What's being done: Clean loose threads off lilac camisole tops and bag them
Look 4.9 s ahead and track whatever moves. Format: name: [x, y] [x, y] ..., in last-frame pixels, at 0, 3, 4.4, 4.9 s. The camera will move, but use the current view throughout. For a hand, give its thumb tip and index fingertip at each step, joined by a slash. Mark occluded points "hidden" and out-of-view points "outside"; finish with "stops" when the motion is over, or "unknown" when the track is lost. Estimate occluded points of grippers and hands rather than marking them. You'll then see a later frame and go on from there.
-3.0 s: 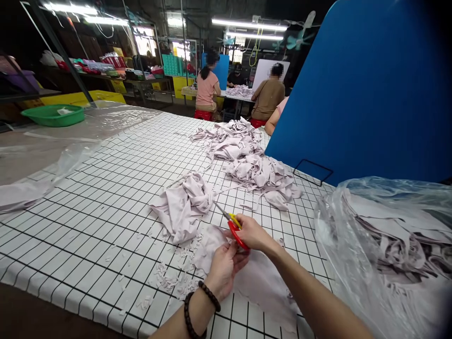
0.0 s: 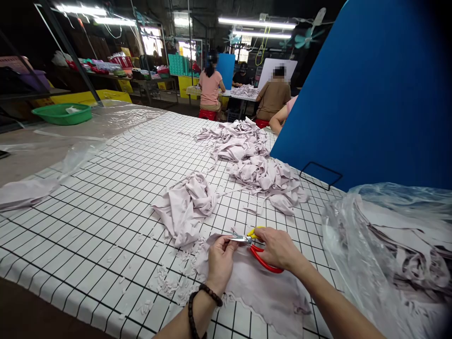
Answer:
lilac camisole top: [257, 284] [244, 268] [251, 277] [250, 274]
left hand: [237, 238]/[237, 238] [288, 285]/[289, 277] [291, 246]/[296, 264] [287, 239]/[293, 245]

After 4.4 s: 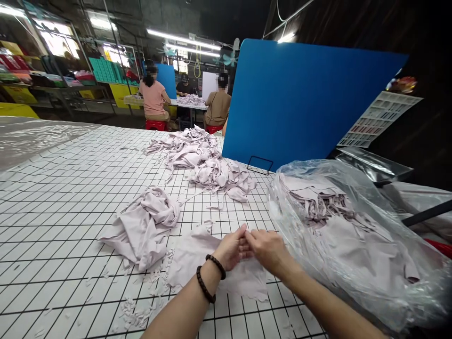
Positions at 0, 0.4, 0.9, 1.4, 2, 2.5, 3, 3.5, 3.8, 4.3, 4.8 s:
left hand: [245, 226]/[251, 239] [243, 222]/[248, 225] [246, 228]/[248, 226] [245, 228]/[245, 225] [238, 244]/[240, 237] [234, 246]/[231, 241] [235, 245]/[232, 245] [234, 236]/[232, 240] [232, 237]/[232, 239] [236, 244]/[232, 241] [235, 245]/[232, 244]
right hand: [254, 238]/[248, 238] [261, 266]/[248, 251] [255, 249]/[254, 246] [262, 264]/[260, 272] [254, 224]/[257, 224] [241, 230]/[242, 228] [239, 235]/[238, 234] [238, 233]/[237, 233] [238, 235]/[236, 234] [239, 236]/[237, 239] [237, 238]/[234, 240]

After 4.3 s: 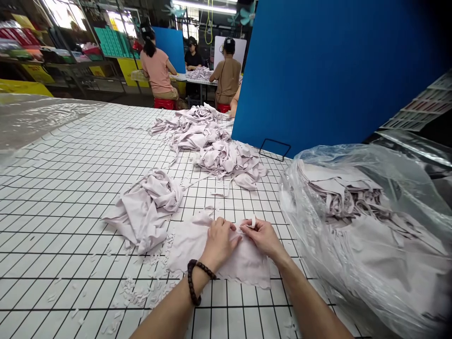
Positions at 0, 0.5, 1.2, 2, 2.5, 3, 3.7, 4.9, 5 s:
lilac camisole top: [220, 251] [219, 253] [219, 256] [218, 260] [211, 261] [206, 265] [206, 260] stops
left hand: [239, 235]/[236, 231] [238, 235]/[235, 234] [238, 237]/[234, 233] [207, 227]/[210, 224] [200, 220]/[205, 220] [193, 215]/[203, 219] [201, 220]/[206, 221] [203, 230]/[199, 230] [203, 230]/[200, 230]
right hand: [242, 227]/[241, 230] [241, 229]/[238, 231] [249, 208]/[246, 211] [209, 204]/[207, 203] [216, 171]/[216, 167] [208, 219]/[201, 222] [202, 220]/[207, 223] [201, 227]/[208, 226] [204, 228]/[210, 227]

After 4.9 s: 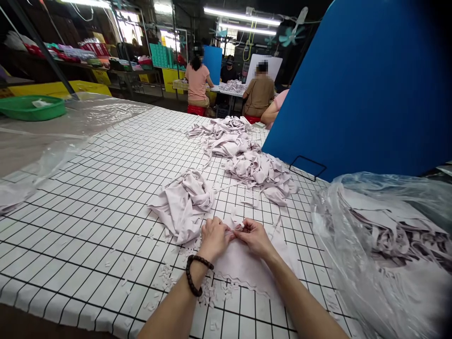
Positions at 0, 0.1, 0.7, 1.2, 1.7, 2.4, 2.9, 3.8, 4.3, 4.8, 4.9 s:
lilac camisole top: hidden hidden hidden hidden [197, 196] [207, 199] [204, 198] [215, 184] [214, 176] [229, 189] [230, 193]
left hand: [234, 235]/[230, 233] [234, 235]/[230, 234] [228, 244]/[229, 225] [201, 244]/[199, 226] [161, 219]/[157, 215] [181, 187]/[180, 186] [190, 204]/[185, 199] [179, 163]/[176, 165] [187, 134]/[184, 135] [236, 147]/[235, 145] [237, 174]/[237, 167]
right hand: [235, 231]/[241, 231] [237, 233]/[243, 233] [261, 223]/[263, 217] [261, 262]/[256, 247] [219, 185]/[219, 185] [229, 178]/[230, 175] [226, 189]/[224, 190] [246, 183]/[247, 189] [250, 188]/[242, 191] [232, 157]/[232, 151] [239, 147]/[240, 142]

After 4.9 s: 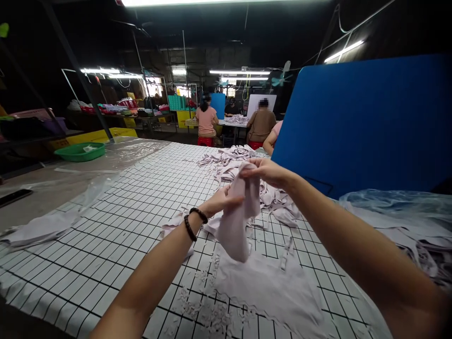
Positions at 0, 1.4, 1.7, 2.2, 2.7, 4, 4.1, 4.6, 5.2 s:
lilac camisole top: [239, 213] [281, 202] [270, 273] [268, 282] [267, 284] [264, 286] [264, 286] [263, 287] [265, 283]
left hand: [243, 196]/[243, 191] [244, 194]/[247, 194] [227, 267]/[235, 267] [220, 282]/[230, 281] [299, 277]/[304, 271] [300, 270]/[294, 256] [302, 270]/[295, 257] [301, 268]/[293, 256] [298, 251]/[299, 258]
right hand: [242, 175]/[244, 172] [326, 217]/[330, 215] [326, 314]/[319, 316] outside [300, 238]/[303, 248] [301, 237]/[301, 236] [294, 233]/[296, 233] [304, 212]/[303, 214] [300, 246]/[289, 240]

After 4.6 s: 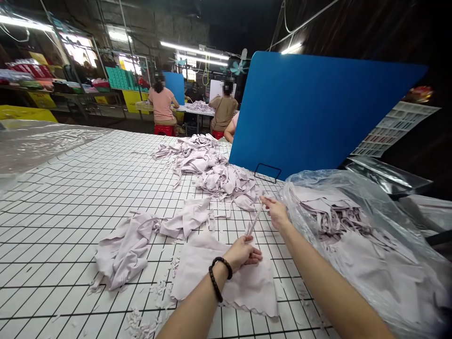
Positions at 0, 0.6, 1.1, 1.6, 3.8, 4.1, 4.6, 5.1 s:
left hand: [258, 250]/[252, 239] [254, 236]/[256, 241] [262, 241]/[260, 250] [244, 261]/[240, 252] [216, 243]/[213, 239] [215, 246]/[212, 239] [213, 247]/[210, 237] [200, 228]/[208, 226]
right hand: [259, 198]/[259, 199] [256, 230]/[248, 226] [258, 246]/[254, 247] [253, 248]/[253, 251] unknown

